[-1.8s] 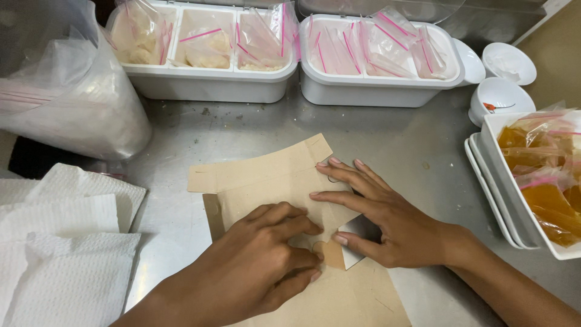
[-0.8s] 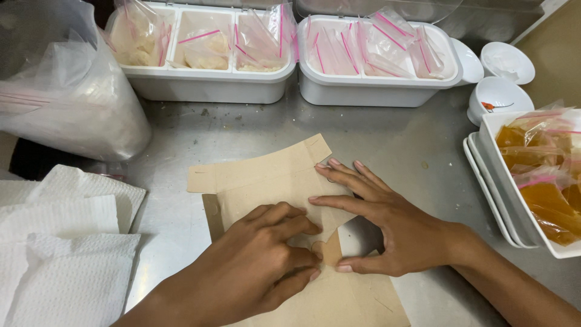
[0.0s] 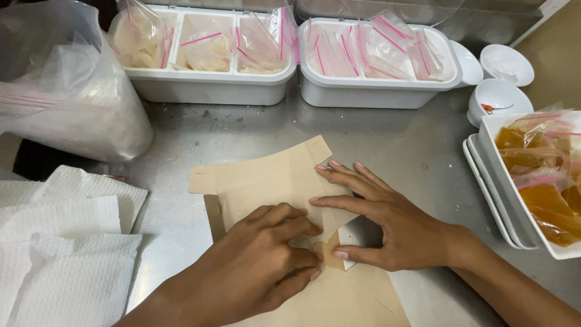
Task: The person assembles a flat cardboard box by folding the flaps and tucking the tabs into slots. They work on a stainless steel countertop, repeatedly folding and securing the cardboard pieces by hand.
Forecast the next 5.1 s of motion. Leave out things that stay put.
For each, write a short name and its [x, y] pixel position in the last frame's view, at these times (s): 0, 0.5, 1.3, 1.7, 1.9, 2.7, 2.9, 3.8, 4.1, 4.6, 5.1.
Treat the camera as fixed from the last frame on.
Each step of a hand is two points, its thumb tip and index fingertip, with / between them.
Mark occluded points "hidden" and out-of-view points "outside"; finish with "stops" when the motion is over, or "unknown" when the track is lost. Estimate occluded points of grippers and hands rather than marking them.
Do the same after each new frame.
flat brown cardboard box blank: [290, 256] [291, 257] [290, 257] [291, 258] [293, 260] [304, 268] [307, 270] [312, 219] [299, 234] [290, 248] [293, 241]
left hand: [321, 274]/[312, 270] [321, 274]/[310, 270] [320, 273]/[311, 268] [325, 276]/[315, 269] [330, 267]/[315, 266] [245, 303]/[248, 303] [226, 291]/[230, 287] [236, 169]/[225, 180] [231, 224]/[203, 241] [314, 258]/[311, 221] [317, 259]/[325, 206]
right hand: [336, 253]/[310, 204] [336, 271]/[309, 204] [336, 240]/[310, 204] [338, 263]/[311, 204] [337, 265]/[312, 204] [359, 264]/[357, 247] [374, 252]/[378, 235] [382, 164]/[363, 168] [353, 209]/[363, 227] [369, 242]/[370, 257] [364, 250]/[360, 256]

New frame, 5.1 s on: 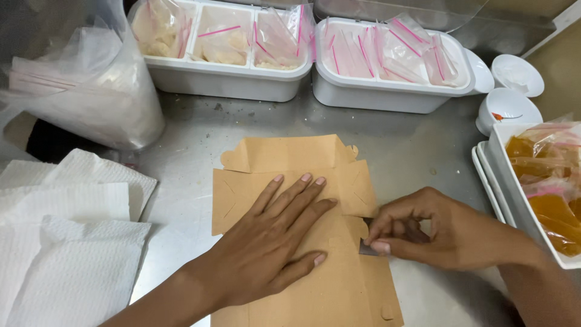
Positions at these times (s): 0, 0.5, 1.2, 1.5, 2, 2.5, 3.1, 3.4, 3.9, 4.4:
flat brown cardboard box blank: [301, 238] [301, 234] [291, 234] stops
left hand: [326, 256]/[336, 204] [321, 257]/[338, 235] [323, 269]/[321, 263] [323, 268]/[323, 261] stops
right hand: [372, 250]/[368, 256] [361, 254]/[350, 255] [337, 234]/[322, 185] [336, 237]/[321, 186] [336, 242]/[320, 186] [334, 270]/[317, 188] [336, 242]/[319, 187] [334, 249]/[318, 187] [336, 279]/[317, 187] [336, 244]/[318, 187]

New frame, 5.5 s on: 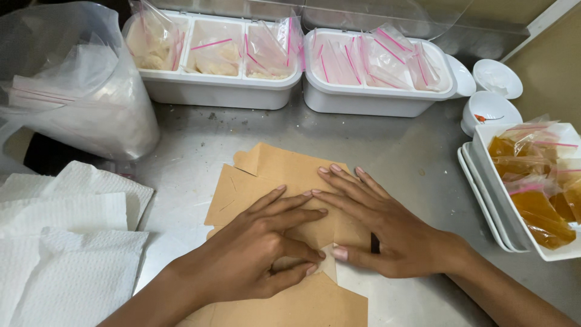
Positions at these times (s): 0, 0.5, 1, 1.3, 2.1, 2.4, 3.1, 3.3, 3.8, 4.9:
flat brown cardboard box blank: [289, 247] [288, 248] [287, 249] [285, 248] [274, 254] [279, 254] [283, 257] [284, 257] [287, 260] [313, 256]
left hand: [315, 269]/[320, 263] [314, 267]/[315, 264] [309, 265]/[303, 260] [240, 205]/[213, 216] [199, 250]/[188, 240] [199, 248]/[187, 256] [203, 241]/[199, 249] [207, 243]/[199, 246] [227, 259]/[241, 248] [266, 267]/[263, 245]
right hand: [331, 256]/[310, 192] [330, 265]/[311, 193] [331, 283]/[312, 194] [332, 279]/[304, 217] [331, 279]/[302, 222] [330, 283]/[310, 226] [358, 253]/[313, 227] [346, 257]/[313, 225] [345, 255]/[317, 228] [354, 236]/[303, 234]

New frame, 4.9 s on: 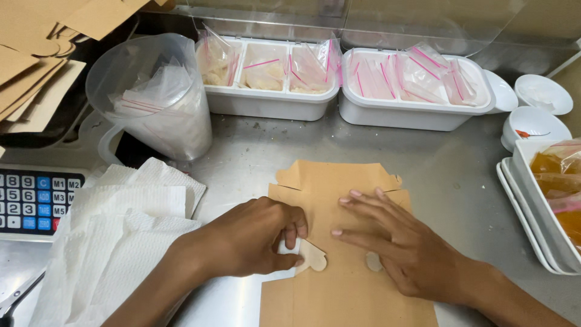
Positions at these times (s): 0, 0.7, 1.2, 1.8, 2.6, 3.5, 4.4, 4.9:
flat brown cardboard box blank: [343, 256] [349, 258] [349, 260] [350, 258] [332, 224] [356, 253] stops
left hand: [299, 263]/[296, 242] [306, 240]/[299, 227] [303, 272]/[305, 234] [312, 244]/[304, 223] [307, 268]/[313, 229] [309, 260]/[318, 221] [315, 232]/[311, 215] [310, 263]/[317, 228]
right hand: [384, 241]/[335, 235] [399, 254]/[323, 258] [399, 254]/[324, 259] [389, 249]/[324, 258] [398, 243]/[336, 245] [397, 239]/[328, 242] [396, 244]/[331, 247] [391, 244]/[329, 246]

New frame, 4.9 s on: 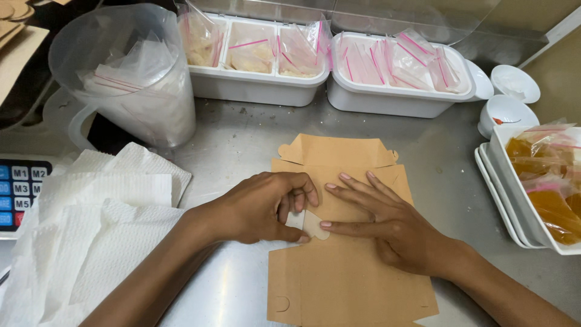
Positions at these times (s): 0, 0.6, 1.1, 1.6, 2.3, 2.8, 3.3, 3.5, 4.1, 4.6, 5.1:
flat brown cardboard box blank: [347, 232] [346, 231] [353, 223] [343, 169] [335, 214] [333, 210] [321, 211] stops
left hand: [305, 245]/[311, 211] [290, 244]/[313, 221] [291, 204]/[297, 195] [276, 157]/[278, 174] [280, 189]/[273, 184] unknown
right hand: [382, 224]/[324, 227] [398, 215]/[371, 221] [426, 209]/[424, 198] [389, 189]/[382, 193] [384, 208]/[391, 224] [392, 214]/[392, 227] [380, 205]/[374, 204] [377, 207]/[370, 206] [371, 209]/[355, 202] [383, 199]/[358, 205] [376, 206]/[363, 214]

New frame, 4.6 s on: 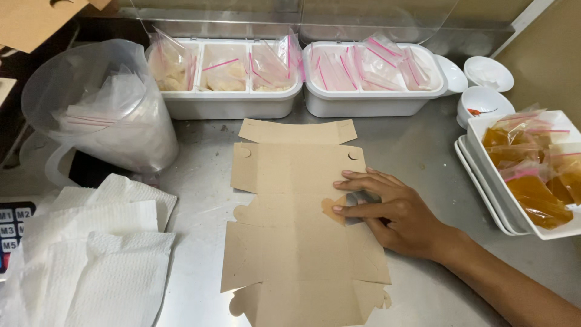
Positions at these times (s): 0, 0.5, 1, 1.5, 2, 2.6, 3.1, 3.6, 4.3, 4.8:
left hand: outside/[222, 285] [256, 260]/[239, 217] [257, 251]/[233, 221] [252, 215]/[261, 214] [263, 230]/[256, 203] [253, 206]/[242, 188] [262, 237]/[257, 196] [292, 240]/[273, 196] [309, 290]/[312, 244] [308, 300]/[312, 245]
right hand: [360, 206]/[336, 215] [352, 214]/[341, 224] [366, 209]/[338, 219] [366, 211]/[337, 216] [361, 209]/[335, 213] [359, 212]/[333, 215] [363, 209]/[339, 206] [367, 220]/[390, 230] [374, 210]/[384, 235] [374, 205]/[376, 238]

